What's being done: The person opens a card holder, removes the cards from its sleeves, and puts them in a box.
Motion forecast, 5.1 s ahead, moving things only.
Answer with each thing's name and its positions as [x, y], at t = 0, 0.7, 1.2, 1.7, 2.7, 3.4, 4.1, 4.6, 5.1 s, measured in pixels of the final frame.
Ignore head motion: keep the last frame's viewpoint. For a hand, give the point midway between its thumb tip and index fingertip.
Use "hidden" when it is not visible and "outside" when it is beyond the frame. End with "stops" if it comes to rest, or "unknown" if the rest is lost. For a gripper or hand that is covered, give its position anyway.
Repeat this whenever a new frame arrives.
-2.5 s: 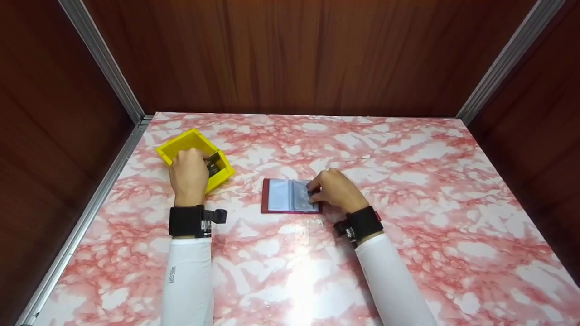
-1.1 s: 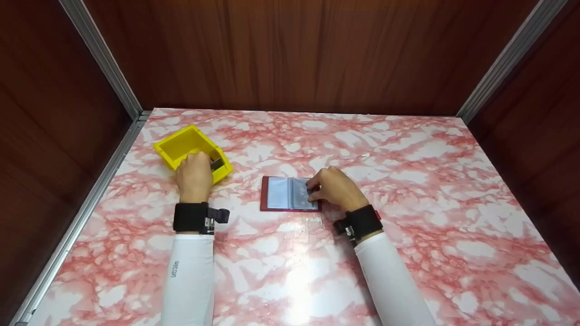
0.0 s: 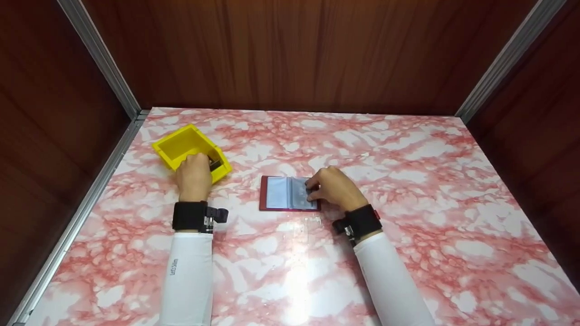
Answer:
black VIP card: [214, 165] [211, 164] [205, 167] [200, 170] stops
left hand: [209, 160] [206, 155] [237, 148] [281, 180] [282, 192] stops
right hand: [310, 193] [310, 192] [310, 192] [311, 192] [315, 194] [313, 192] [304, 195] [303, 198] [296, 196]

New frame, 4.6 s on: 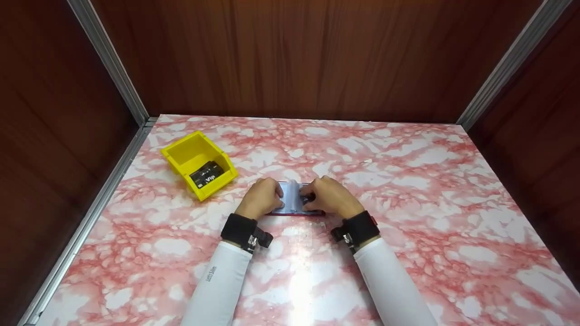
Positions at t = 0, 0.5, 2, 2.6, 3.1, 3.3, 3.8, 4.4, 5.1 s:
left hand: [286, 198] [286, 198] [272, 195] [281, 190] [300, 193] stops
right hand: [308, 203] [301, 201] [291, 206] [314, 189] [319, 197] [318, 199] stops

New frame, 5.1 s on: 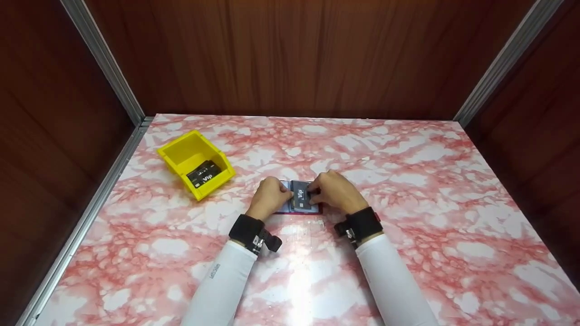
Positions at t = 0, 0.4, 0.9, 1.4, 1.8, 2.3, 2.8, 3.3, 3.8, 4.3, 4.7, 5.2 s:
black VIP card: [302, 195] [301, 195] [299, 194] [299, 194] [297, 194] [297, 194] [295, 194] [294, 193] [292, 191] [286, 187] [275, 179] [228, 161]
left hand: [294, 194] [294, 192] [293, 191] [296, 190] [296, 191] [294, 190] [293, 190] [292, 188] [291, 187] [285, 183] [273, 174] [224, 155]

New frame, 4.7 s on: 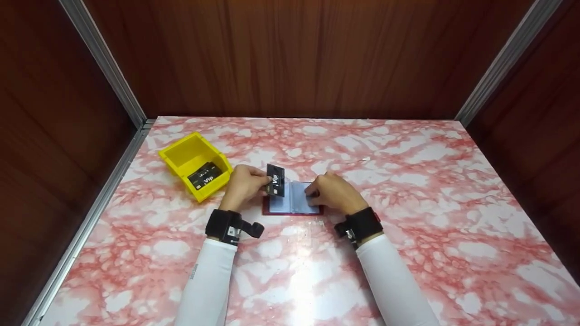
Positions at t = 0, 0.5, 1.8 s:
black VIP card: [275, 180] [228, 162] [216, 167]
left hand: [273, 175] [224, 157] [207, 163]

